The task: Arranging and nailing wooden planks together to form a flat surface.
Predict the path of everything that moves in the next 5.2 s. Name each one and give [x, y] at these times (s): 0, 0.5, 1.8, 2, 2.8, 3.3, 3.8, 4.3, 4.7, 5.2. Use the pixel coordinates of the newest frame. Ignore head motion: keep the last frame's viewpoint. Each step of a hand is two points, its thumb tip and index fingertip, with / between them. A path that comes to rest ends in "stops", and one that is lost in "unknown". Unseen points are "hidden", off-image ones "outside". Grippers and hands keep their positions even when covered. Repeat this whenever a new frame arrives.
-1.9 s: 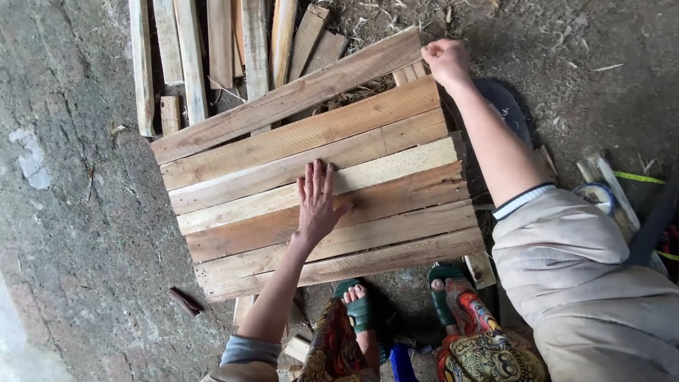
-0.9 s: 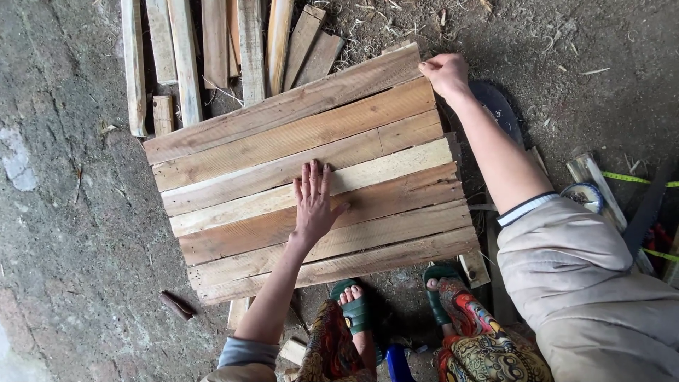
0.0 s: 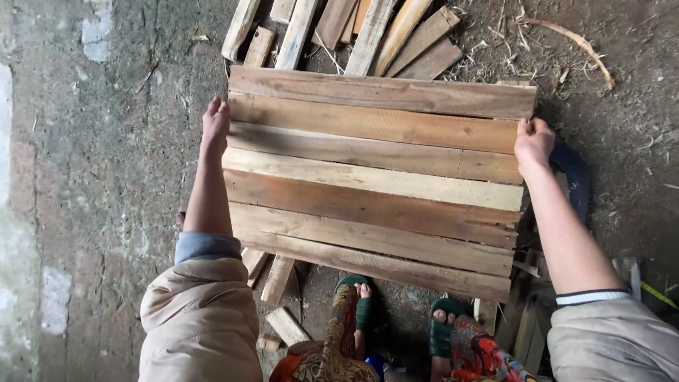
golden-orange plank: [373, 122] [368, 129] [374, 95] stops
left hand: [225, 101]/[217, 94] [233, 105]/[228, 96] [362, 256]/[366, 222] [361, 249]/[366, 221] [346, 262]/[332, 238] [331, 226]/[337, 233] [332, 222]/[337, 222] [328, 219]/[334, 219] [323, 214]/[330, 213] [327, 205]/[329, 203]
right hand: [524, 119]/[524, 125] [524, 124]/[529, 124] [493, 278]/[510, 247] [478, 276]/[496, 247] [505, 271]/[514, 258] [502, 229]/[504, 226] [509, 228]/[508, 229] [498, 230]/[501, 227] [519, 183]/[522, 180] [533, 91]/[526, 107]

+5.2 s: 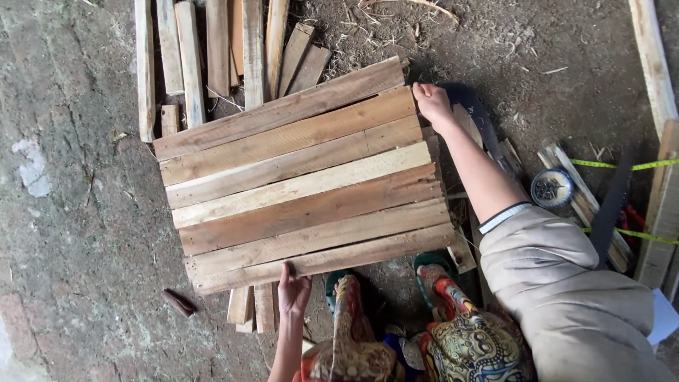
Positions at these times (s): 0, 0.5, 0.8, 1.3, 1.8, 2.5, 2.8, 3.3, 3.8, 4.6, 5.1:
grey-brown plank with dark grain: [280, 110] [280, 110] [280, 110] [280, 110] [280, 110] [280, 110] [280, 110] [280, 110] [285, 115] [292, 124] [292, 124]
right hand: [416, 86]/[418, 100] [402, 78]/[404, 85] [406, 83]/[408, 86] [415, 87]/[413, 90] [428, 134]/[435, 130] [430, 144]/[432, 142] [423, 119]/[430, 118] [424, 118]/[429, 116] [405, 88]/[409, 88] [388, 120]/[394, 90] [395, 137]/[404, 105]

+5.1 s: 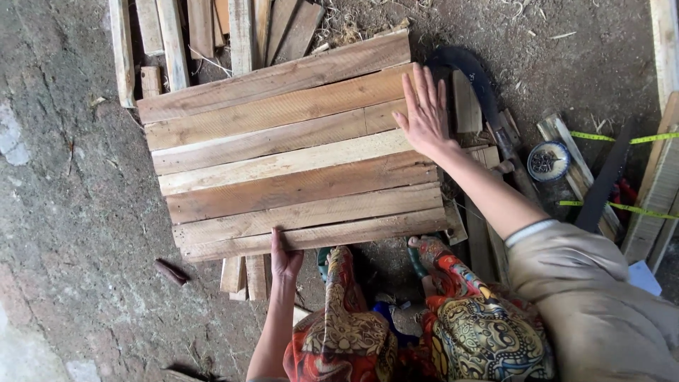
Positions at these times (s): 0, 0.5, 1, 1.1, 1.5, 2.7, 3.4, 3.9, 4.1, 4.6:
left hand: [273, 230]/[275, 227] [267, 236]/[276, 235] [263, 273]/[277, 278] [259, 278]/[273, 287] [270, 247]/[253, 239] [188, 248]/[190, 241] [195, 195]/[195, 189] [195, 191]/[191, 187] [197, 191]/[192, 189] [201, 190]/[191, 189]
right hand: [394, 107]/[405, 71] [411, 154]/[423, 119] [469, 202]/[471, 184] [474, 210]/[470, 193] [451, 199]/[461, 193] [431, 205]/[452, 193] [468, 178]/[463, 162] [471, 187]/[467, 162] stops

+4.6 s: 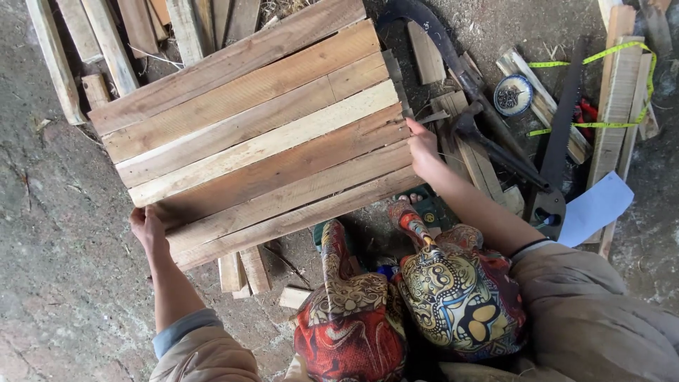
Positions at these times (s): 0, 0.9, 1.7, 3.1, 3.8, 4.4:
left hand: [150, 202]/[140, 203] [141, 198]/[139, 204] [161, 200]/[129, 214] [275, 217]/[254, 205] [264, 209]/[254, 199] [265, 210]/[254, 201]
right hand: [413, 139]/[408, 117] [392, 109]/[394, 88] [408, 107]/[410, 87] [501, 125]/[499, 125] [491, 103]/[490, 101] [489, 108]/[488, 107]

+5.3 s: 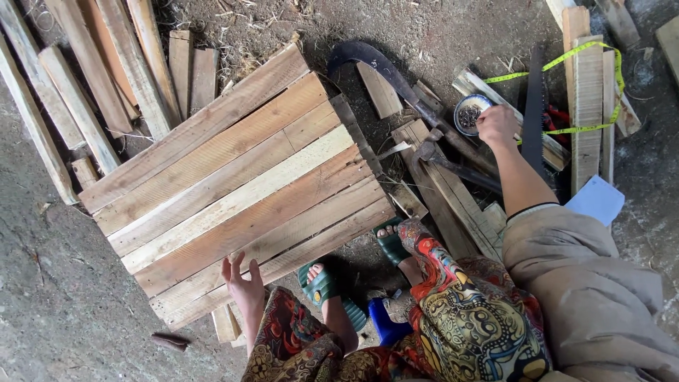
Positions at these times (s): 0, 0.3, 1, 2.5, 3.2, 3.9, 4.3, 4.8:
small metal nail: hidden [473, 113] [430, 92] [349, 128] [341, 132] [340, 133] [340, 141] [341, 140]
left hand: [256, 262]/[245, 253] [255, 263]/[244, 254] [253, 262]/[241, 254] [266, 233]/[258, 221] [346, 145]/[341, 134] [347, 141]/[343, 136] [346, 141]/[342, 140] [347, 143]/[341, 143]
right hand: [482, 122]/[480, 120] [474, 112]/[475, 112] [438, 91]/[432, 82] [350, 128]/[345, 128] [343, 132]/[346, 131] [342, 134]/[344, 134] [398, 132]/[395, 126] [439, 172]/[451, 161]

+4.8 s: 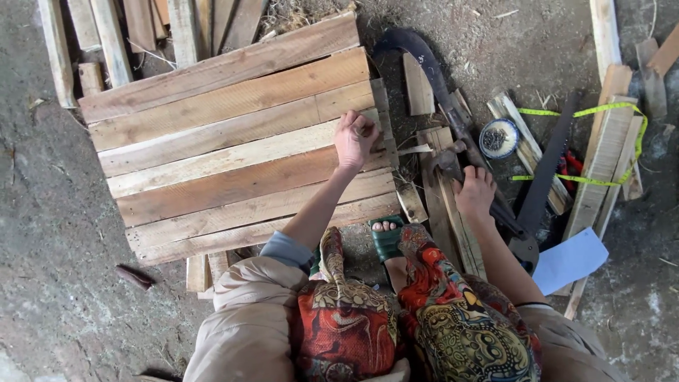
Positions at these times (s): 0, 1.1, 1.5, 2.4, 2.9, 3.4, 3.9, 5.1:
dark metal hammer: [485, 198] [405, 177] [405, 178] [411, 178] [414, 177] [402, 191] [395, 183] [413, 176]
left hand: [376, 129]/[370, 128] [375, 130]/[368, 128] [374, 131]/[367, 128] [369, 155]/[370, 130] [364, 156]/[373, 131] [359, 160]/[366, 136] stops
right hand: [453, 182]/[467, 175] [381, 145]/[391, 141] [381, 144]/[391, 143] [388, 143]/[400, 144] [394, 143]/[401, 130] [373, 162]/[384, 154] [364, 156]/[375, 152] [390, 132]/[401, 134]

